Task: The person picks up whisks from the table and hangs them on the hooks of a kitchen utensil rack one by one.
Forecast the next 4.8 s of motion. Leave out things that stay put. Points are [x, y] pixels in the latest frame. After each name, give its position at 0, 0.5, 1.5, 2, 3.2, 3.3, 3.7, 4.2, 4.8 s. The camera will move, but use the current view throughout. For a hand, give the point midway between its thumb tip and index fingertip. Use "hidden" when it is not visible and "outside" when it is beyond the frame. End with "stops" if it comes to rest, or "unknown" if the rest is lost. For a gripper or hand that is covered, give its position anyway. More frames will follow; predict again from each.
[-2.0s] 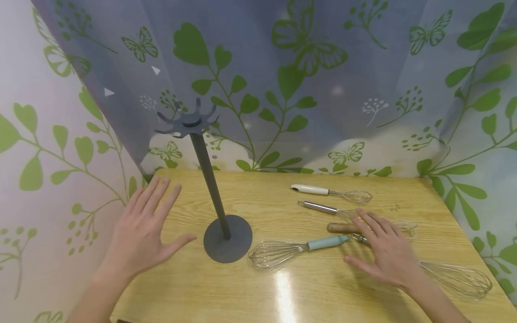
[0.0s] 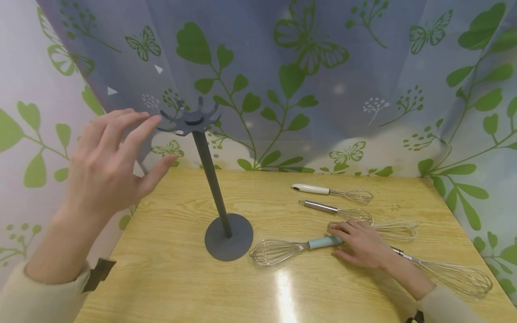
whisk with light blue handle: [309, 245] [309, 245] [309, 245] [308, 245] [303, 243] [302, 243] [299, 241] [296, 239] [292, 233]
left hand: [169, 137] [176, 135] stops
right hand: [326, 237] [328, 237] [329, 237] [331, 237] [329, 233] [329, 233] [329, 232] [321, 229] [309, 222]

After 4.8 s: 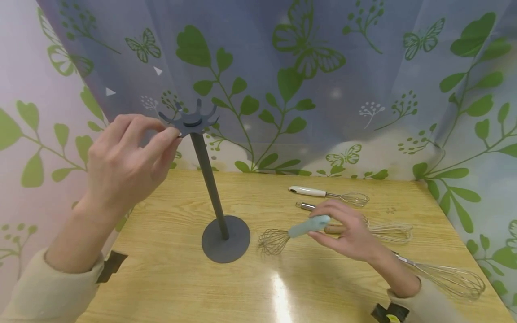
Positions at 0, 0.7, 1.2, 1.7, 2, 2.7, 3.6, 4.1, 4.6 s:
whisk with light blue handle: [289, 233] [291, 229] [281, 228] [270, 225] [265, 224] [249, 222] [231, 219] [226, 214] [222, 213]
right hand: [306, 223] [293, 215] [281, 210] [268, 206] [262, 203] [243, 200] [226, 187] [219, 180] [215, 177]

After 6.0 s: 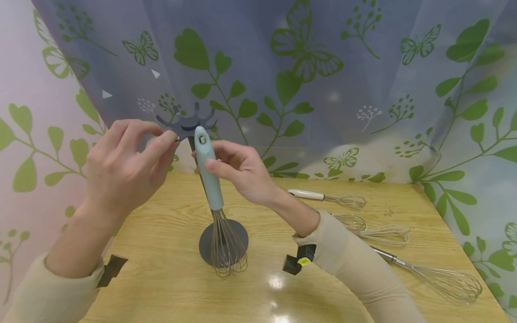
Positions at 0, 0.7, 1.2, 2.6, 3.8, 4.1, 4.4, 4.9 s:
whisk with light blue handle: [217, 208] [216, 205] [214, 198] [214, 190] stops
right hand: [204, 159] [203, 157] [204, 156] [207, 156] [223, 168] [229, 171] [239, 175] [255, 182]

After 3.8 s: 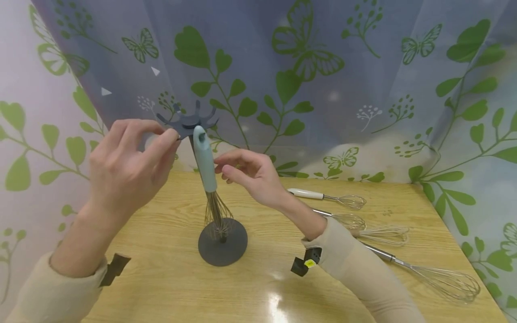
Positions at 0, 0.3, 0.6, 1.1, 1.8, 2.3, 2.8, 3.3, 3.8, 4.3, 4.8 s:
right hand: [223, 166] [229, 170] [238, 173] [255, 180] [280, 186] [292, 189] [310, 195] [324, 200] [330, 207] [344, 214] [355, 222]

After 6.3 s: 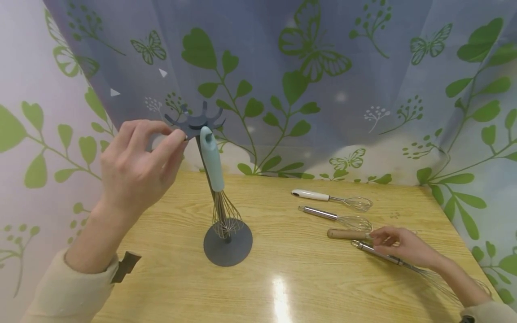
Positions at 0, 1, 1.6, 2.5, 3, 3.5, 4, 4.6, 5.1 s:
large stainless steel whisk: [415, 268] [418, 274] [416, 273] [410, 274] [410, 272] [401, 270] [392, 266] [389, 266] [380, 266]
right hand: [366, 239] [363, 250] [360, 253] [357, 244] [356, 239] [352, 236] [347, 234] [344, 228] [340, 225]

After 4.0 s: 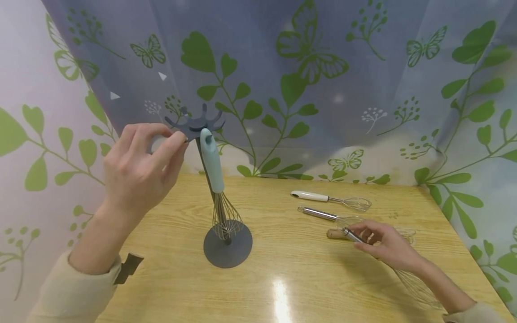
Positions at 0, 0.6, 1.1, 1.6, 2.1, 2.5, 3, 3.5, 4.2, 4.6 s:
large stainless steel whisk: [389, 264] [381, 259] [373, 258] [363, 256] [352, 251] [342, 244] [324, 234] [308, 224] [291, 215] [282, 212]
right hand: [346, 234] [343, 229] [340, 225] [334, 220] [330, 216] [326, 210] [315, 202] [303, 191] [288, 182] [279, 177]

